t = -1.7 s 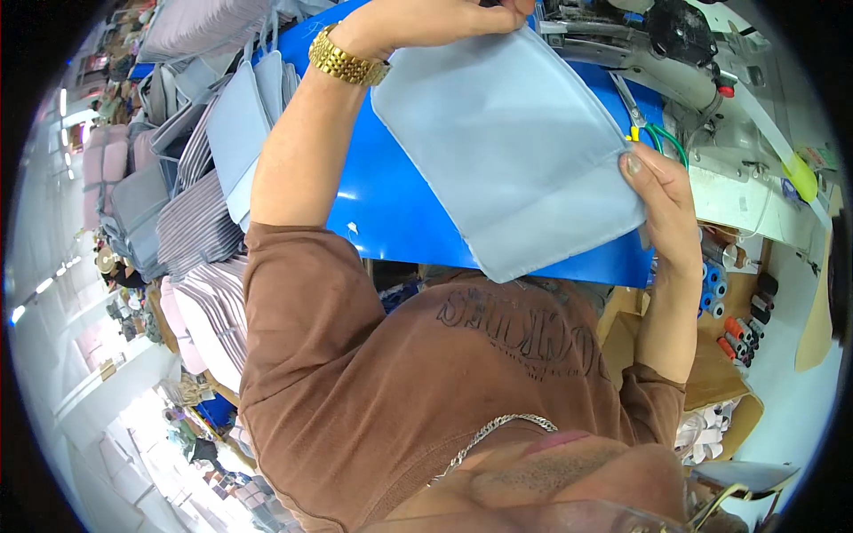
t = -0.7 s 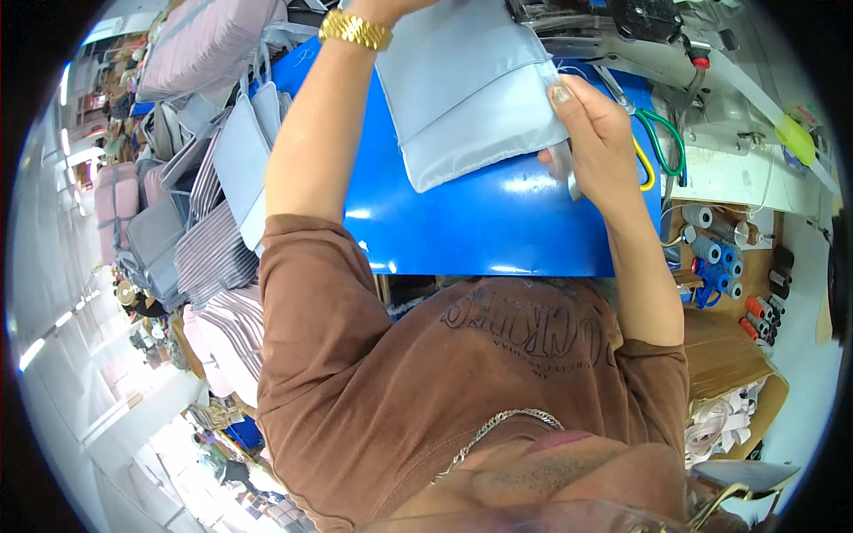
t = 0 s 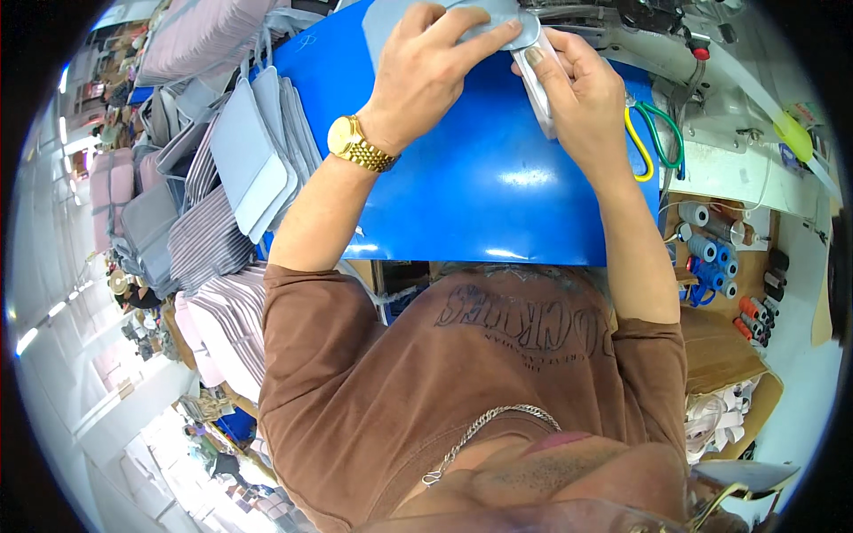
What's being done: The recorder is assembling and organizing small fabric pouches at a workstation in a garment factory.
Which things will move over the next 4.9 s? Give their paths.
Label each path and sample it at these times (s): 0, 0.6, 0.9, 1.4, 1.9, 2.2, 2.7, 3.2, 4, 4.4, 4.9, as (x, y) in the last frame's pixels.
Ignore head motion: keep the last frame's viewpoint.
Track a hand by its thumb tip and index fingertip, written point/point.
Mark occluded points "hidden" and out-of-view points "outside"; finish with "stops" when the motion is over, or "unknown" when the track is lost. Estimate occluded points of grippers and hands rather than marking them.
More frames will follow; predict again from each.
light blue fabric pouch: (433, 13) (381, 80) (488, 148) (467, 105) (404, 37) (360, 42) (396, 170) (476, 133) (466, 112) (446, 48) (375, 31)
left hand: (471, 49)/(507, 26) (522, 41)/(517, 37) (541, 58)/(536, 51) (486, 188)/(542, 173) (457, 90)/(532, 82) (480, 52)/(520, 37) (512, 47)/(516, 26) (511, 252)/(524, 199) (489, 227)/(553, 208) (465, 124)/(539, 113) (470, 53)/(522, 34)
right hand: (528, 52)/(524, 35) (532, 51)/(537, 35) (543, 59)/(539, 41) (544, 69)/(524, 51) (544, 52)/(524, 32) (537, 52)/(522, 32) stops

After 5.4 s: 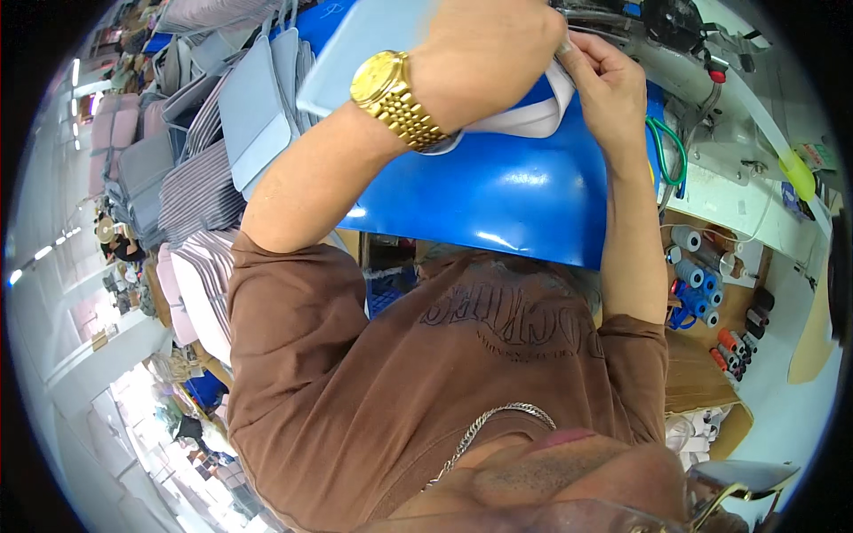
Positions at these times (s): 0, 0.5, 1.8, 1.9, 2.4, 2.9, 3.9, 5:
light blue fabric pouch: (380, 47) (474, 94) (477, 35) (475, 20) (413, 25) (437, 142) (485, 102) (486, 80)
left hand: (529, 31)/(528, 29) (529, 171)/(550, 104) (487, 104)/(557, 108) (485, 83)/(556, 90) (500, 29)/(546, 23) (545, 34)/(543, 28) (401, 95)/(411, 89) (410, 98)/(414, 88)
right hand: (562, 45)/(557, 37) (558, 82)/(553, 67) (560, 129)/(538, 116) (559, 112)/(536, 100) (547, 44)/(539, 50) (553, 35)/(555, 62) (567, 88)/(548, 106) (586, 109)/(582, 134)

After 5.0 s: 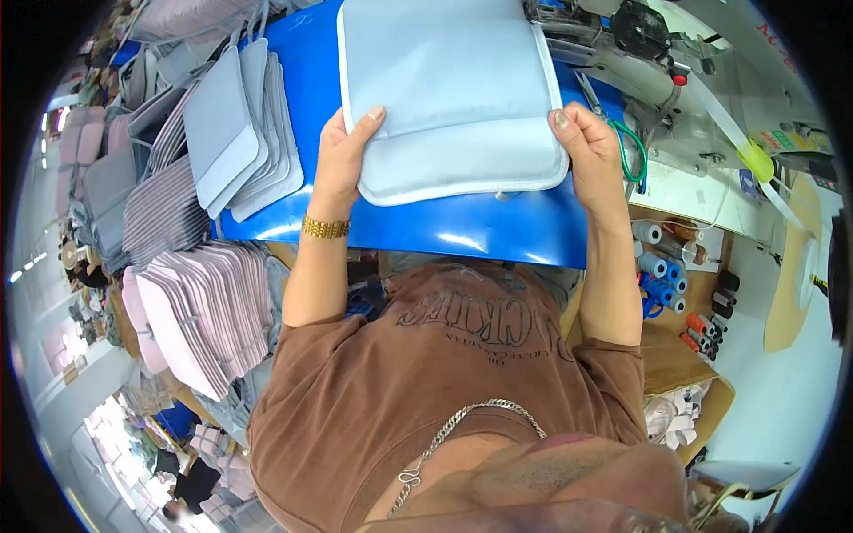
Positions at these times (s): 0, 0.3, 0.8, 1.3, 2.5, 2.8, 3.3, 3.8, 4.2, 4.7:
light blue fabric pouch: (450, 91) (451, 62) (479, 43) (485, 34) (458, 78) (437, 139) (483, 34) (464, 114) (450, 126) (377, 187)
pink fabric panel: (171, 336) (171, 336) (171, 336) (171, 336) (171, 336) (171, 336) (176, 311) (182, 290) (166, 229) (369, 190)
left hand: (379, 109)/(381, 100) (376, 70)/(380, 66) (400, 74)/(391, 62) (522, 122)/(511, 53) (485, 127)/(525, 100) (469, 211)/(494, 176) (141, 306)/(133, 306) (153, 297)/(153, 307) (105, 286)/(103, 274) (359, 126)/(354, 105)
right hand: (552, 115)/(547, 138) (567, 96)/(558, 105) unknown

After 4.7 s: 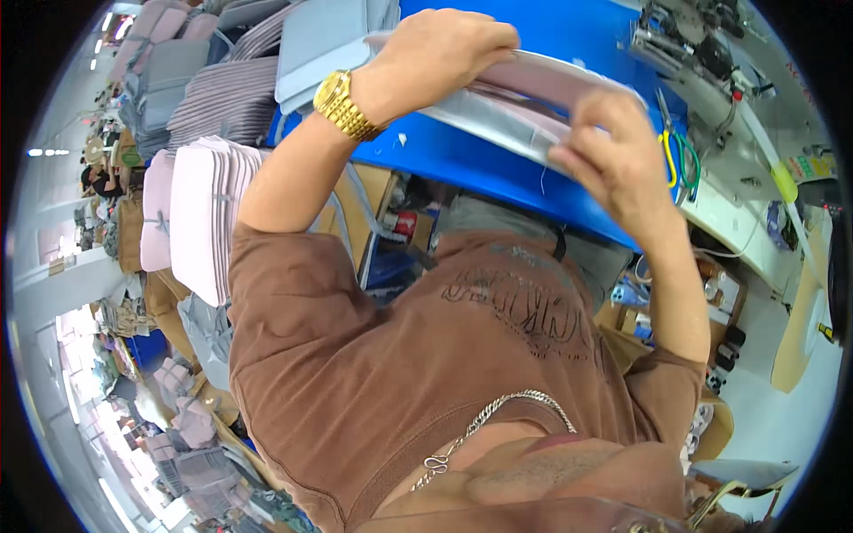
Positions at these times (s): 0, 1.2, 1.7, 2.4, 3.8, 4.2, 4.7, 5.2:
light blue fabric pouch: (486, 120) (535, 132) (525, 150) (575, 117) (575, 42) (575, 21) (576, 13) (569, 18)
pink fabric panel: (533, 80) (572, 90) (636, 205) (668, 164) (613, 71) (609, 66) (624, 59) (617, 54)
left hand: (499, 58)/(499, 42) (539, 81)/(525, 68) (566, 74)/(561, 66) (610, 31)/(603, 27) (597, 45)/(593, 22) (599, 54)/(595, 40) (601, 52)/(626, 50) (612, 64)/(624, 58)
right hand: (563, 154)/(579, 145) (596, 128)/(616, 125) (580, 118)/(583, 110) (633, 85)/(623, 73) (637, 71)/(629, 66) (607, 76)/(609, 83) (593, 62)/(580, 83) (575, 60)/(561, 75)

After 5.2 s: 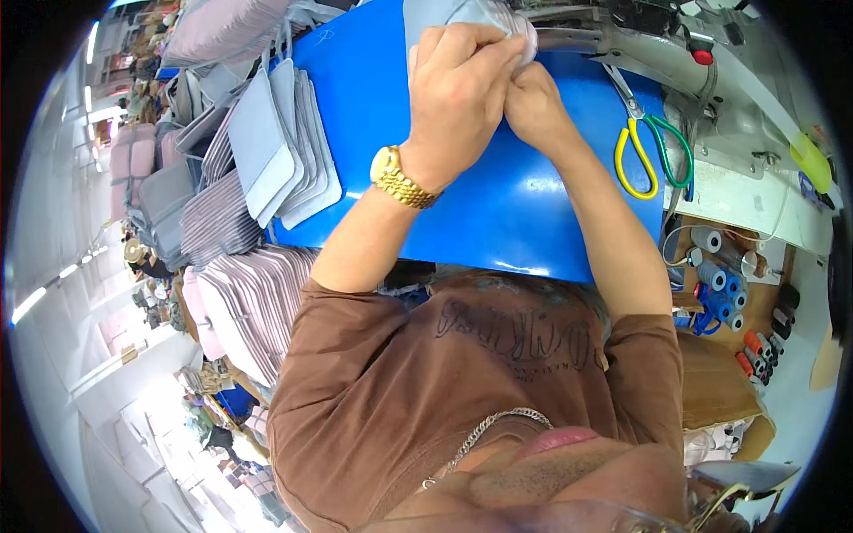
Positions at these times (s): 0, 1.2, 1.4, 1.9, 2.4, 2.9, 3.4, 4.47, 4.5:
light blue fabric pouch: (453, 19) (445, 90) (448, 83) (426, 38) (425, 20) (422, 15) (406, 38) (499, 151) (494, 141)
pink fabric panel: (525, 37) (525, 99) (529, 86) (523, 36) (511, 38) (531, 50) (525, 30) (558, 170) (555, 167)
left hand: (514, 64)/(525, 47) (542, 185)/(536, 143) (546, 172)/(538, 135) (531, 64)/(526, 52) (473, 72)/(493, 35) (483, 72)/(517, 50) (520, 44)/(524, 26) (531, 120)/(526, 70) (536, 167)/(535, 100)
right hand: (484, 67)/(484, 87) (520, 171)/(518, 187) (524, 167)/(515, 186) (518, 77)/(513, 110) (502, 49)/(533, 84) (499, 75)/(501, 93) (493, 63)/(492, 84) (537, 69)/(530, 40) (539, 71)/(533, 45)

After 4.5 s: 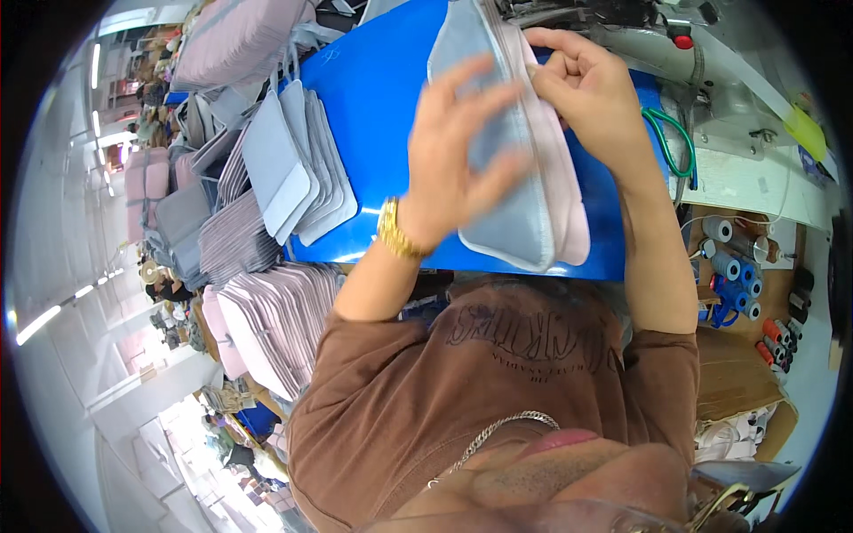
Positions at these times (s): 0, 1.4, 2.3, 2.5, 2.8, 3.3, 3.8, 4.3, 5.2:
light blue fabric pouch: (496, 147) (451, 42) (431, 30) (411, 41) (418, 31) (417, 39) (401, 82) (481, 155) (437, 79)
pink fabric panel: (557, 167) (528, 108) (512, 40) (514, 42) (513, 51) (515, 42) (474, 174) (556, 154) (519, 79)
left hand: (539, 168)/(531, 103) (502, 92)/(520, 69) (483, 78)/(477, 45) (485, 61)/(497, 25) (475, 77)/(497, 45) (495, 79)/(510, 55) (512, 56)/(511, 34) (518, 50)/(508, 46) (536, 133)/(519, 105)
right hand: (532, 74)/(524, 49) (527, 75)/(513, 43) (503, 79)/(484, 62) (517, 64)/(495, 65) (482, 66)/(468, 94) (486, 64)/(462, 87) (501, 61)/(497, 89) (524, 78)/(544, 89) (521, 129)/(515, 149)

